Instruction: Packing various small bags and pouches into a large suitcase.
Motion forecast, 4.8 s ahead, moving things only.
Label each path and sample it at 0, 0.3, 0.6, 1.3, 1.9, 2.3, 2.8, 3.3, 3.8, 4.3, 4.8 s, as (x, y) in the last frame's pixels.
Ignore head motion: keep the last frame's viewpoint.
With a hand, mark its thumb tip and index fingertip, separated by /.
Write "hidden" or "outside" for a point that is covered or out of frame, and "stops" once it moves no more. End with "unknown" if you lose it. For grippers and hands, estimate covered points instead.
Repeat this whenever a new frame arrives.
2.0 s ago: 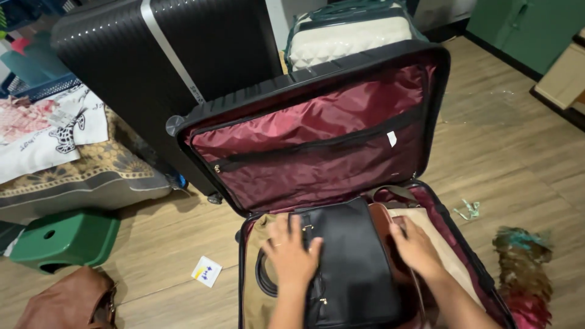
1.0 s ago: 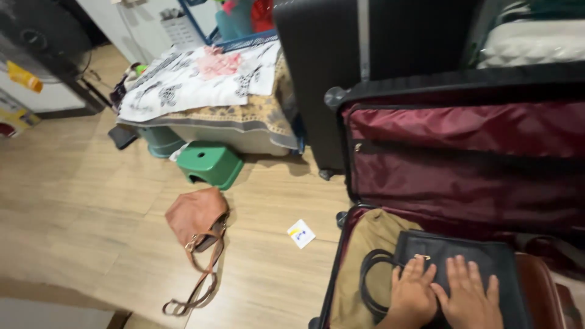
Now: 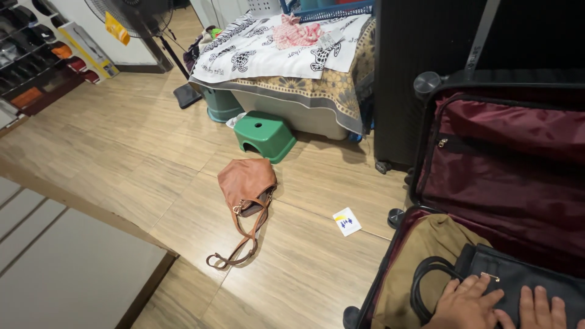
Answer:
tan leather shoulder bag: (248, 185) (248, 185) (248, 185) (251, 186) (270, 179) outside outside outside outside outside outside
left hand: (494, 313)/(498, 294) (487, 299)/(491, 287) (330, 221)/(334, 212) (269, 252)/(260, 253) (295, 162)/(282, 147) (327, 180)/(338, 119) (469, 248)/(463, 191) (575, 296)/(580, 257) outside/(581, 267) outside (562, 297)/outside
right hand: (501, 307)/(521, 291) (477, 302)/(491, 288) (469, 289)/(484, 276) (467, 306)/(491, 282) (465, 311)/(486, 283) outside/(541, 288) outside outside outside outside outside

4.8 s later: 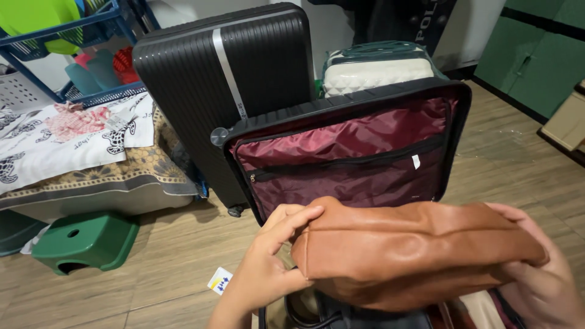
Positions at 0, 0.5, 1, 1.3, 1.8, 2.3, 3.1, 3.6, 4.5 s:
tan leather shoulder bag: (411, 251) (392, 251) (360, 258) (335, 267) (353, 269) (376, 260) (387, 279) (375, 265) (333, 254)
left hand: (319, 272)/(321, 210) (312, 276)/(311, 215) (314, 269)/(311, 214) (334, 264)/(334, 218) (362, 258)/(358, 223) (373, 258)/(367, 264) (344, 313)/(352, 278) (324, 283)/(326, 274) (292, 225)/(294, 226)
right hand: (506, 253)/(487, 208) (486, 257)/(489, 196) (447, 244)/(453, 198) (403, 279)/(412, 226) (393, 270)/(397, 256) (402, 272)/(405, 253) (431, 250)/(419, 247) (435, 236)/(437, 224) (440, 237)/(428, 203)

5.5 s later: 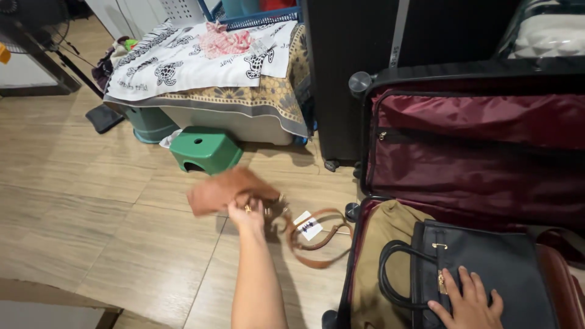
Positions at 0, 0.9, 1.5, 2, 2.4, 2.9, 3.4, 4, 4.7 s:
tan leather shoulder bag: (230, 190) (286, 224) stops
black suitcase with burgundy lining: (475, 210) (475, 210) (475, 210) (475, 210) (475, 210) (515, 226) (489, 202) (510, 217) (582, 250)
left hand: (232, 201)/(240, 195) (391, 219)/(381, 204) (402, 245)/(388, 224) (472, 287)/(455, 255) (473, 294)/(459, 262) (477, 284)/(461, 257) (445, 252)/(419, 224) (445, 261)/(416, 232) (329, 215)/(357, 230)
right hand: (433, 303)/(446, 272) (431, 302)/(443, 266) (457, 304)/(478, 272) (509, 244)/(514, 236) (549, 109)/(583, 62) (559, 123)/(558, 107) (563, 218)/(575, 188) (556, 99)/(559, 84) outside

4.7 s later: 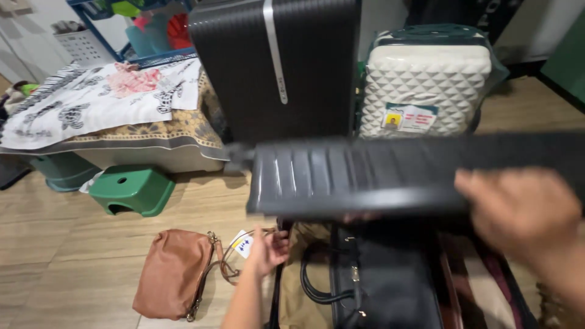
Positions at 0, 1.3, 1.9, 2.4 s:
black suitcase with burgundy lining: (402, 210) (409, 270) (405, 278) (392, 273)
left hand: (258, 225)/(286, 233) (257, 264)/(262, 261) (274, 294)/(283, 295) (291, 256)/(271, 241)
right hand: (482, 194)/(461, 179) (564, 268)/(537, 289) (406, 288)/(417, 238) (439, 240)/(448, 220)

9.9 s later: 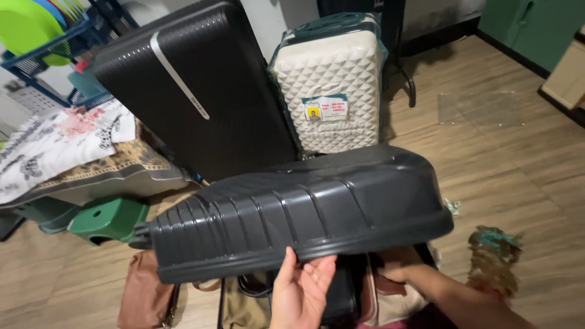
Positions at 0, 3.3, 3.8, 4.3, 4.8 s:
black suitcase with burgundy lining: (302, 236) (342, 245) (328, 237) (321, 234) (326, 229)
right hand: (374, 255)/(370, 230) (403, 328)/(394, 314) (410, 298)/(412, 294) outside unknown

